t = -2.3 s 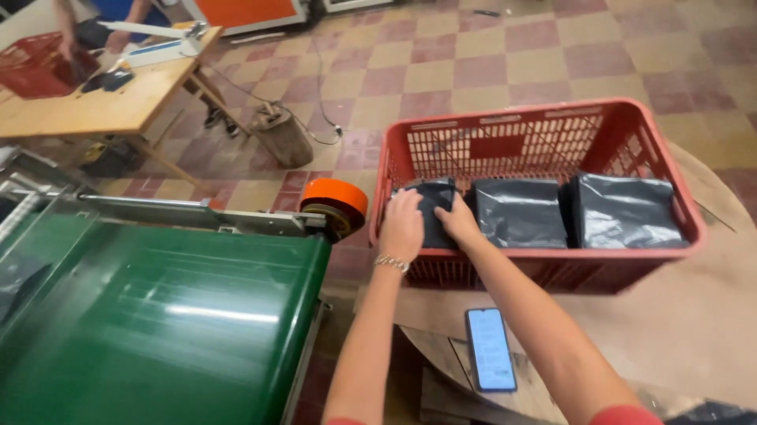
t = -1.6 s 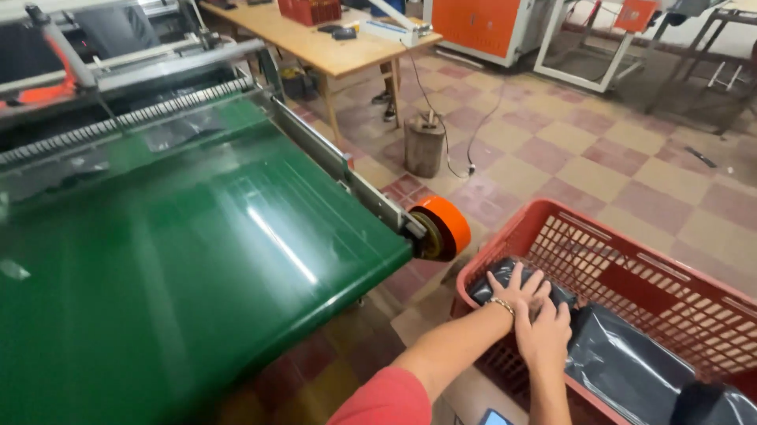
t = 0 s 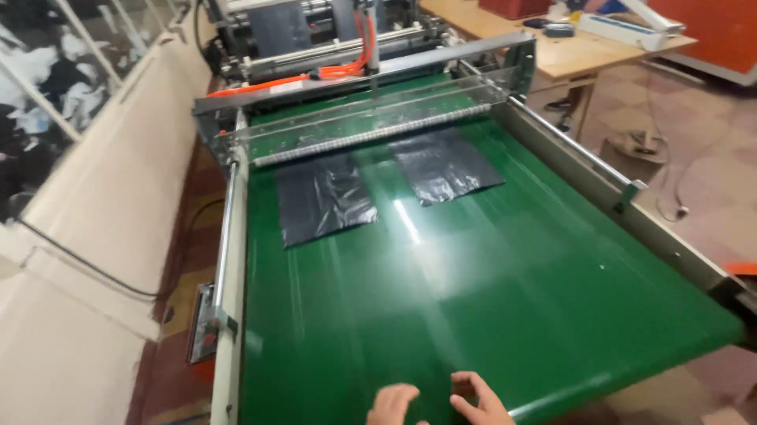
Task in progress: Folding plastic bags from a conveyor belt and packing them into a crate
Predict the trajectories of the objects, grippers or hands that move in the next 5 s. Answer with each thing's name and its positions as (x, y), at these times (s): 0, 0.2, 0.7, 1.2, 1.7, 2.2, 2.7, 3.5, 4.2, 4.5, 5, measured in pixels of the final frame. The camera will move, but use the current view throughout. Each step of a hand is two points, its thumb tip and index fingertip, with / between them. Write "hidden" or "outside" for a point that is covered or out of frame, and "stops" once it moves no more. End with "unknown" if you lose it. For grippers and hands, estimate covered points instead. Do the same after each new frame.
black plastic bag: (324, 198) (324, 198) (364, 275) (367, 272) (368, 278) (367, 287) (370, 291) (349, 271) (350, 281) (345, 282) (349, 306)
left hand: (427, 415)/(412, 381) (403, 363)/(395, 343) (398, 329)/(379, 305) (401, 349)/(389, 324) (412, 382)/(395, 347) (421, 401)/(393, 351) (393, 406)/(376, 360) (308, 301)/(308, 295) (324, 283)/(312, 273) (301, 300)/(332, 300) (294, 341)/(294, 339)
right hand: (453, 397)/(453, 379) (452, 382)/(452, 366) (435, 368)/(440, 354) (409, 335)/(423, 336) (396, 329)/(412, 328) (393, 332)/(406, 329) (407, 341)/(416, 307) (442, 253)/(412, 285) (371, 271)/(372, 250) (368, 266)/(361, 251) (408, 318)/(401, 315)

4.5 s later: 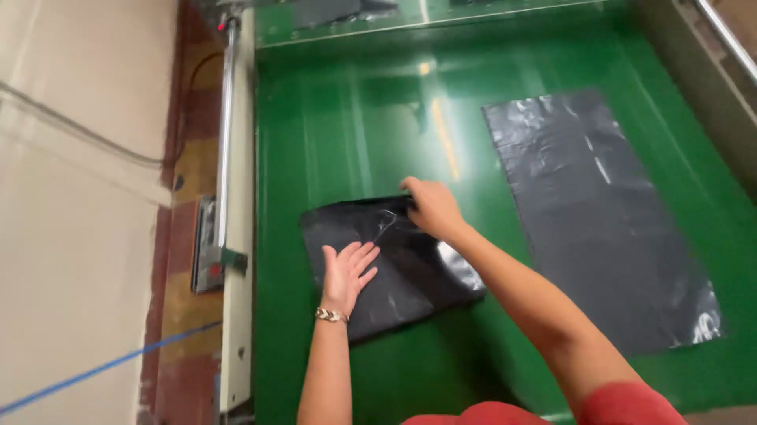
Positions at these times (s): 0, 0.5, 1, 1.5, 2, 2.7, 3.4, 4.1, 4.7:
black plastic bag: (393, 262) (391, 280) (395, 291) (395, 295) (420, 299) (421, 308) (428, 314) stops
black plastic bag: (597, 218) (597, 218) (597, 218) (597, 218) (597, 218) (597, 218) (598, 222) (585, 256) (546, 237)
left hand: (326, 245)/(361, 242) (314, 280)/(313, 272) (351, 292)/(323, 272) unknown
right hand: (411, 208)/(406, 188) (453, 287)/(447, 287) (419, 323)/(418, 297) (425, 293)/(441, 249) (411, 366)/(396, 354) (597, 308)/(592, 297) (682, 262)/(695, 253) (688, 260)/(662, 238) (567, 189)/(576, 157)

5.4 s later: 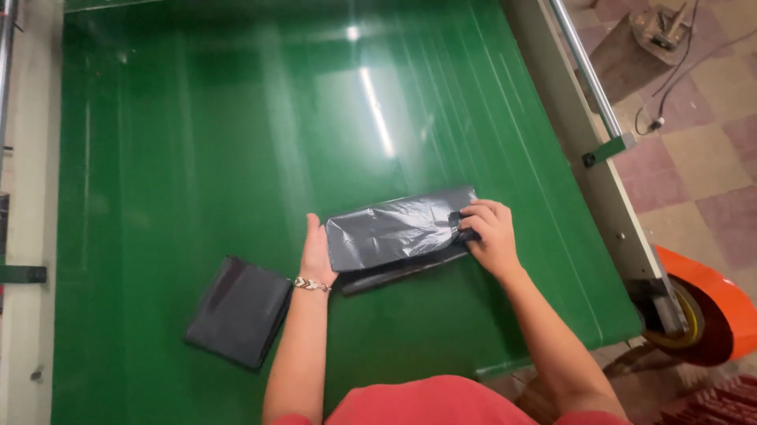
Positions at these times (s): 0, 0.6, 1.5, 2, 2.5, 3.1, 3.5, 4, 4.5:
black plastic bag: (240, 312) (240, 312) (240, 312) (240, 312) (240, 312) (242, 312) (243, 314) (251, 354) outside
black plastic bag: (400, 234) (425, 236) (446, 253) (448, 256) (452, 263) (223, 321) (225, 322) (240, 370) outside
left hand: (314, 213)/(348, 214) (388, 243)/(373, 211) (446, 282)/(431, 266) (412, 247)/(398, 248) (429, 242)/(419, 236) (214, 288)/(196, 292) (225, 283)/(204, 285) (259, 318)/(242, 315) outside
right hand: (465, 232)/(462, 229) (407, 240)/(406, 214) unknown

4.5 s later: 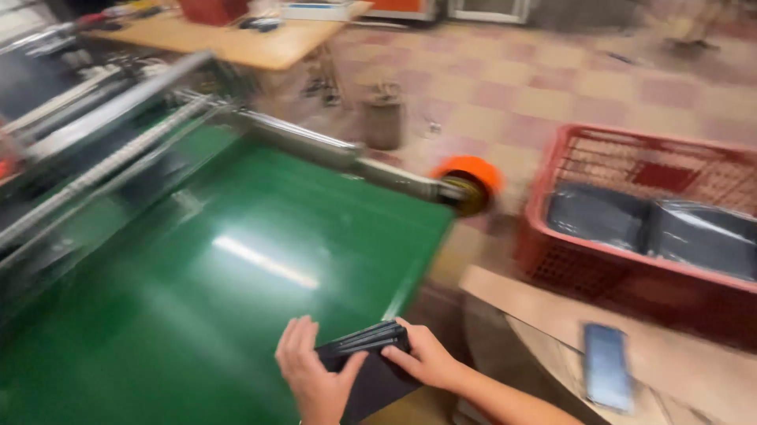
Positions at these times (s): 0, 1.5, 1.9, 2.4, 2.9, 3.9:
black plastic bag: (369, 368) (605, 209) (612, 207) (594, 223) hidden hidden
black plastic bag: (369, 364) (608, 206) (613, 204) (594, 221) hidden hidden
black plastic bag: hidden hidden hidden (39, 329) (39, 329) outside
left hand: (360, 347)/(316, 328) (609, 223)/(591, 188) (624, 216)/(597, 175) (355, 379)/(342, 358) outside outside
right hand: (385, 349)/(379, 340) (616, 241)/(627, 216) (613, 252)/(611, 232) (393, 374)/(385, 360) outside/(271, 417) (257, 386)/(264, 375)

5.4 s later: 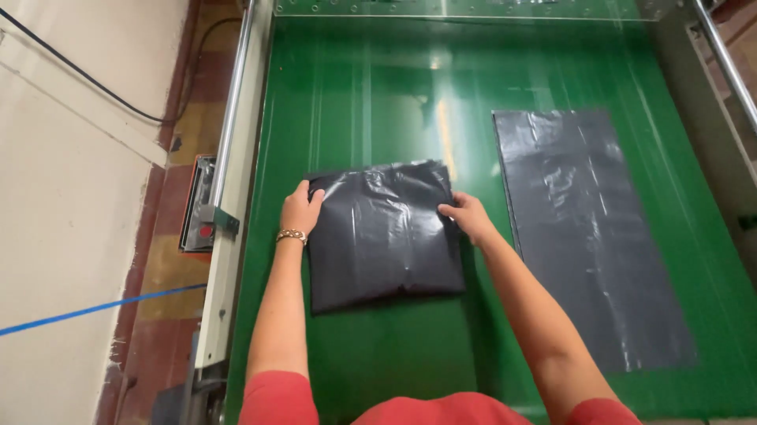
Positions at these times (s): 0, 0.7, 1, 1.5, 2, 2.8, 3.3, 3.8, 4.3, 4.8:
black plastic bag: (383, 234) (380, 226) (379, 230) (378, 238) (374, 261) (401, 259) (389, 260) (398, 304) (406, 281) (370, 300)
black plastic bag: (589, 236) (589, 236) (589, 236) (589, 236) (589, 236) (589, 236) (589, 236) (589, 236) (589, 236) (553, 234)
left hand: (320, 192)/(308, 184) (314, 270)/(298, 262) (314, 296)/(306, 282) (413, 266)/(401, 236) (287, 220)/(325, 225) (352, 253)/(336, 235) (359, 293)/(348, 247) (383, 327)/(376, 326) (375, 269)/(365, 272) (524, 372)/(536, 339)
right hand: (438, 212)/(442, 208) (454, 261)/(468, 242) (457, 283)/(462, 262) (407, 198)/(417, 166) (421, 246)/(412, 231) (369, 255)/(364, 231) (415, 257)/(436, 227) (384, 359)/(370, 343) (426, 289)/(422, 288) (638, 334)/(688, 343)

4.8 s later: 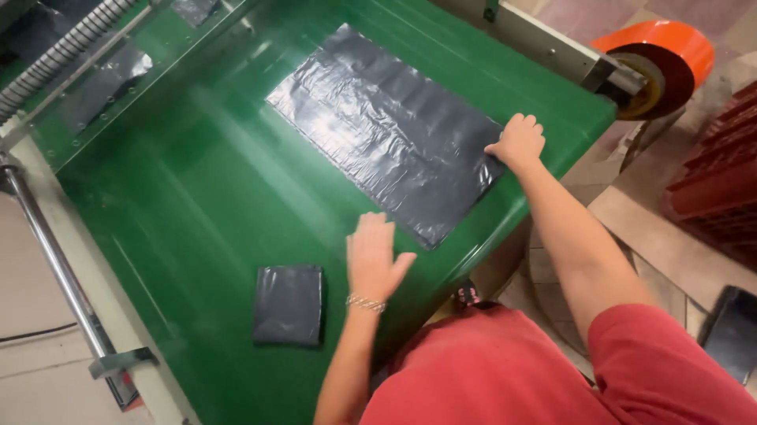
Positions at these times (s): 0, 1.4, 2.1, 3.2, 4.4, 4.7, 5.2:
black plastic bag: (289, 305) (289, 305) (289, 305) (289, 305) (301, 283) (304, 287) (317, 299)
black plastic bag: (388, 133) (383, 156) (384, 162) (404, 175) (300, 273) (305, 279) (319, 292)
left hand: (407, 254)/(390, 225) (306, 138)/(295, 140) (298, 158)/(335, 147) (391, 170)/(398, 181) (258, 284)/(241, 291) (266, 284)/(251, 289) (296, 290)/(280, 287)
right hand: (484, 150)/(516, 126) (392, 89)/(394, 79) (390, 97)/(384, 90) (417, 204)/(407, 200) (310, 279)/(311, 263) (305, 287)/(309, 272) (311, 297)/(297, 243)

